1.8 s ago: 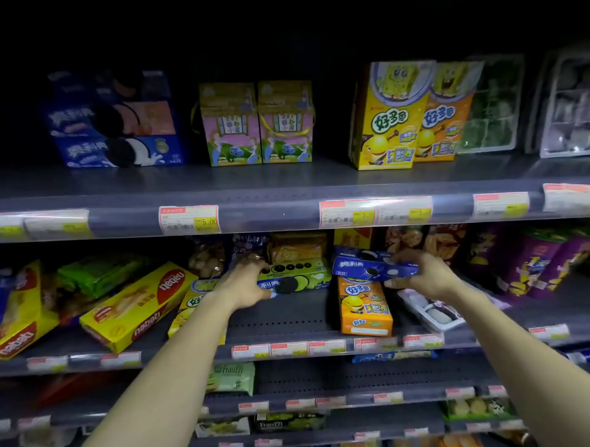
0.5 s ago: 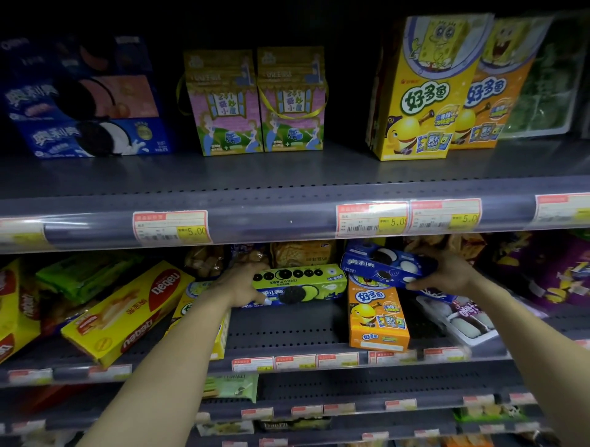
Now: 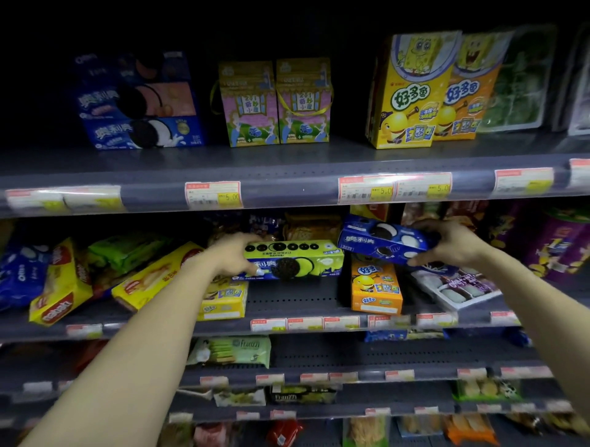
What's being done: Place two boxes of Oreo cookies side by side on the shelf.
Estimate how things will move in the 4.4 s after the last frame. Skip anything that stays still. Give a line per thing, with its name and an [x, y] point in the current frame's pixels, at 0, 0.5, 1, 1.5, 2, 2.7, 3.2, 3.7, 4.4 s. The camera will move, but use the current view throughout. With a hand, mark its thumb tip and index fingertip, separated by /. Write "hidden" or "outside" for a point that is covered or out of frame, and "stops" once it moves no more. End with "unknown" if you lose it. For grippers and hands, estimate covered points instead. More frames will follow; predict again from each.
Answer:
green and blue Oreo box with green-filled cookie picture: [289, 260] [247, 283] [169, 274] [87, 203] [22, 160] [27, 141] [22, 143] [32, 145] [28, 145]
blue Oreo box with small cookie pictures: [387, 242] [374, 261] [351, 233] [310, 184] [256, 150] [211, 137] [201, 144] [200, 149] [196, 149]
left hand: [260, 273]/[262, 240] [208, 309]/[212, 268] [116, 304]/[127, 256] [24, 228]/[42, 189] outside outside outside outside/[8, 126] outside/[5, 126]
right hand: [411, 266]/[411, 231] [406, 297]/[398, 251] [372, 273]/[357, 224] [297, 211]/[295, 163] [206, 167]/[219, 121] [162, 135]/[172, 106] [146, 144]/[154, 116] [142, 145]/[150, 119] [136, 142]/[146, 120]

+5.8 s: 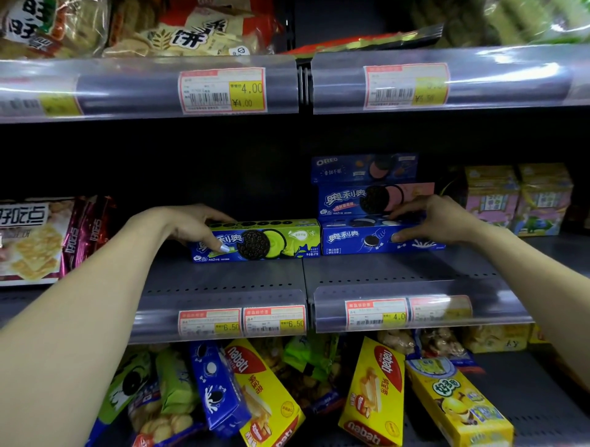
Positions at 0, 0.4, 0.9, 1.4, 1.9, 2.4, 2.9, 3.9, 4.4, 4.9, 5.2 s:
green and blue matcha ice cream Oreo box: [123, 389] [123, 389] [123, 389] [123, 389] [128, 390] [133, 392] [140, 393] [134, 378] [153, 392] [164, 364] [193, 314]
blue Oreo box with large cookie and milk splash: [218, 387] [218, 387] [218, 387] [218, 387] [218, 387] [207, 371] [210, 365] [225, 379] [276, 397] [366, 405] [413, 347]
left hand: [228, 251]/[237, 222] [227, 246]/[232, 215] [222, 242]/[226, 210] [195, 306]/[204, 273] outside/[118, 412] outside/[65, 420] [96, 441]/[97, 390] outside/[57, 382] outside/[81, 418] outside/[120, 405] outside/[137, 351]
right hand: [392, 237]/[388, 215] [386, 236]/[388, 215] [354, 234]/[356, 216] [268, 292]/[268, 275] [206, 443]/[206, 410] [194, 429]/[207, 383] [205, 409]/[213, 356] [224, 414]/[255, 358] [293, 440]/[300, 374] outside/[384, 397] [484, 409]/[438, 340]

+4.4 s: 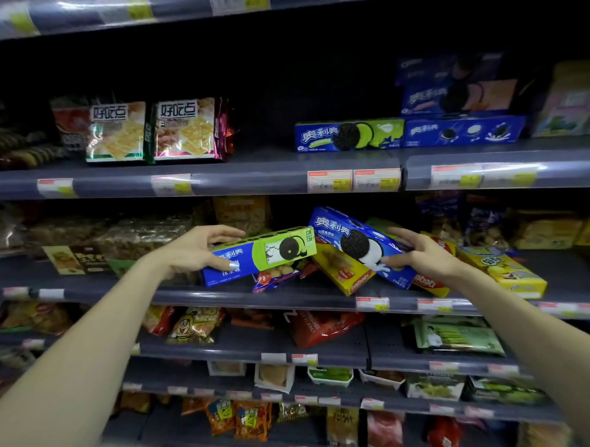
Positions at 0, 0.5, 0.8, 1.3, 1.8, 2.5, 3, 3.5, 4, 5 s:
green and blue matcha ice cream Oreo box: [259, 255] [284, 229] [314, 189] [353, 124] [349, 139] [340, 144] [348, 140] stops
blue Oreo box with large cookie and milk splash: [362, 246] [444, 233] [489, 191] [519, 126] [492, 133] [473, 137] [472, 137] [469, 138] [468, 137] [475, 134]
left hand: [235, 267]/[247, 236] [274, 247]/[289, 212] [295, 206]/[308, 172] [335, 126]/[346, 105] [336, 141]/[344, 120] [317, 148]/[339, 123] [324, 144]/[348, 115] [324, 143]/[338, 117] [327, 144]/[342, 118] [384, 189]/[383, 163]
right hand: [381, 261]/[382, 230] [483, 257]/[458, 223] [537, 211]/[509, 176] [568, 138]/[541, 105] [533, 132]/[506, 112] [508, 138]/[490, 113] [507, 137]/[494, 111] [502, 137]/[490, 110] [501, 137]/[489, 110] [481, 176]/[472, 169]

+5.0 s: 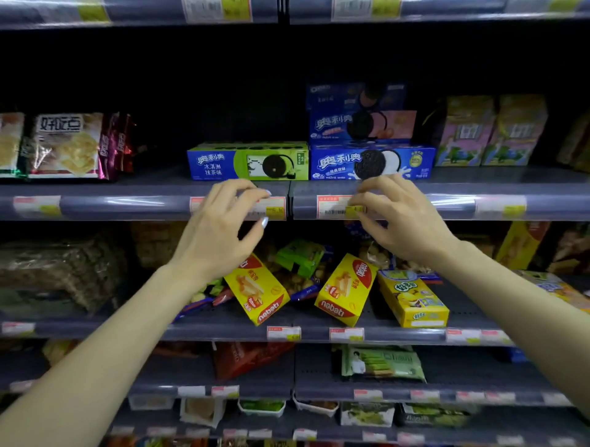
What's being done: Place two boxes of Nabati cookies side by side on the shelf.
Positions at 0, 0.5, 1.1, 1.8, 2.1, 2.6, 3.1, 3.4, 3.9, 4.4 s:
yellow Nabati wafer box: [255, 289] [255, 289] [251, 281] [255, 284] [258, 285] [273, 278] [284, 280] [296, 280] [371, 282] [542, 299]
yellow Nabati wafer box: [347, 288] [347, 288] [344, 287] [342, 286] [338, 284] [325, 272] [318, 277] [329, 279] [409, 280] [587, 291]
left hand: [260, 219]/[261, 192] [274, 300]/[273, 278] [268, 288]/[251, 277] [267, 291]/[249, 291] [262, 293]/[252, 287] [272, 293]/[252, 272] [291, 293]/[280, 268] [305, 293]/[300, 264] [361, 275]/[364, 266] [448, 322]/[432, 294]
right hand: [362, 208]/[356, 200] [350, 289]/[350, 276] [329, 289]/[347, 283] [329, 286]/[365, 286] [336, 286]/[345, 282] [337, 292]/[337, 271] [324, 291]/[324, 272] [328, 286]/[333, 267] [408, 282]/[398, 280] outside/[572, 292]

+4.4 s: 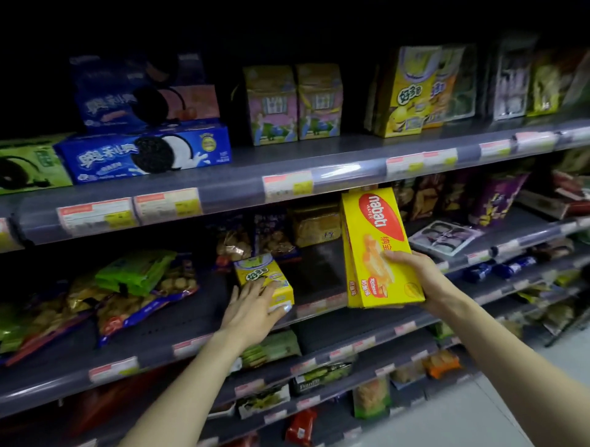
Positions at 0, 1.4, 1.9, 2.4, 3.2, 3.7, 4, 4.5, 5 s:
yellow Nabati wafer box: [351, 263] [398, 216] [376, 224] [365, 228] [358, 223] [355, 220] [356, 220] [359, 218] hidden
yellow Nabati wafer box: [383, 247] [421, 207] [398, 214] [386, 218] [376, 215] stops
orange SpongeBob cookie box: hidden [390, 247] [344, 255] [339, 257] [341, 256] stops
left hand: [287, 304]/[276, 277] [388, 270]/[389, 251] [338, 278]/[337, 261] [331, 283]/[332, 264] [334, 278]/[332, 259] stops
right hand: [381, 257]/[374, 250] [423, 207]/[411, 207] [402, 217]/[391, 205] [392, 226]/[381, 214] [385, 228]/[375, 206] [380, 226]/[371, 205] [378, 226]/[373, 205] [371, 218]/[378, 201] [363, 211]/[378, 198]

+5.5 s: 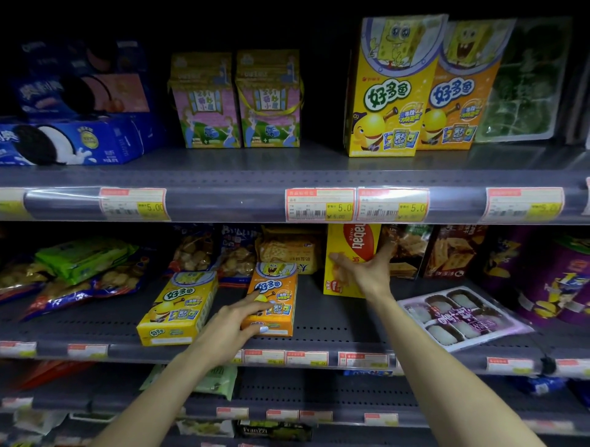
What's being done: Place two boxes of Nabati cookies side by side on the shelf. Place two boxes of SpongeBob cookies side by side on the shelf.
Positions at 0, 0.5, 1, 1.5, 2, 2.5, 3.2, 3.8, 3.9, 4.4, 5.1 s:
yellow SpongeBob cookie box: [179, 307] [179, 307] [179, 307] [179, 307] [179, 307] [182, 301] [194, 310] [199, 296] [191, 298] [126, 303] [87, 150]
orange SpongeBob cookie box: [271, 299] [271, 299] [271, 299] [271, 299] [271, 299] [264, 296] [256, 300] [243, 294] [243, 296] [212, 310] [148, 144]
left hand: [263, 325]/[274, 300] [331, 285]/[314, 253] [349, 287]/[346, 264] [351, 288]/[347, 264] [284, 297]/[295, 277] [201, 301]/[177, 282] [195, 309]/[181, 304] [176, 302]/[180, 282] [166, 306]/[177, 281] [42, 333]/[134, 274] [49, 167]/[77, 114]
right hand: [330, 255]/[368, 237] [338, 256]/[357, 238] [361, 265]/[365, 245] [363, 265]/[363, 245] [337, 295]/[353, 286] [248, 292]/[289, 289] [248, 300]/[277, 300] [250, 306]/[267, 295] [247, 314]/[267, 296] [237, 348]/[247, 288] [178, 206]/[234, 152]

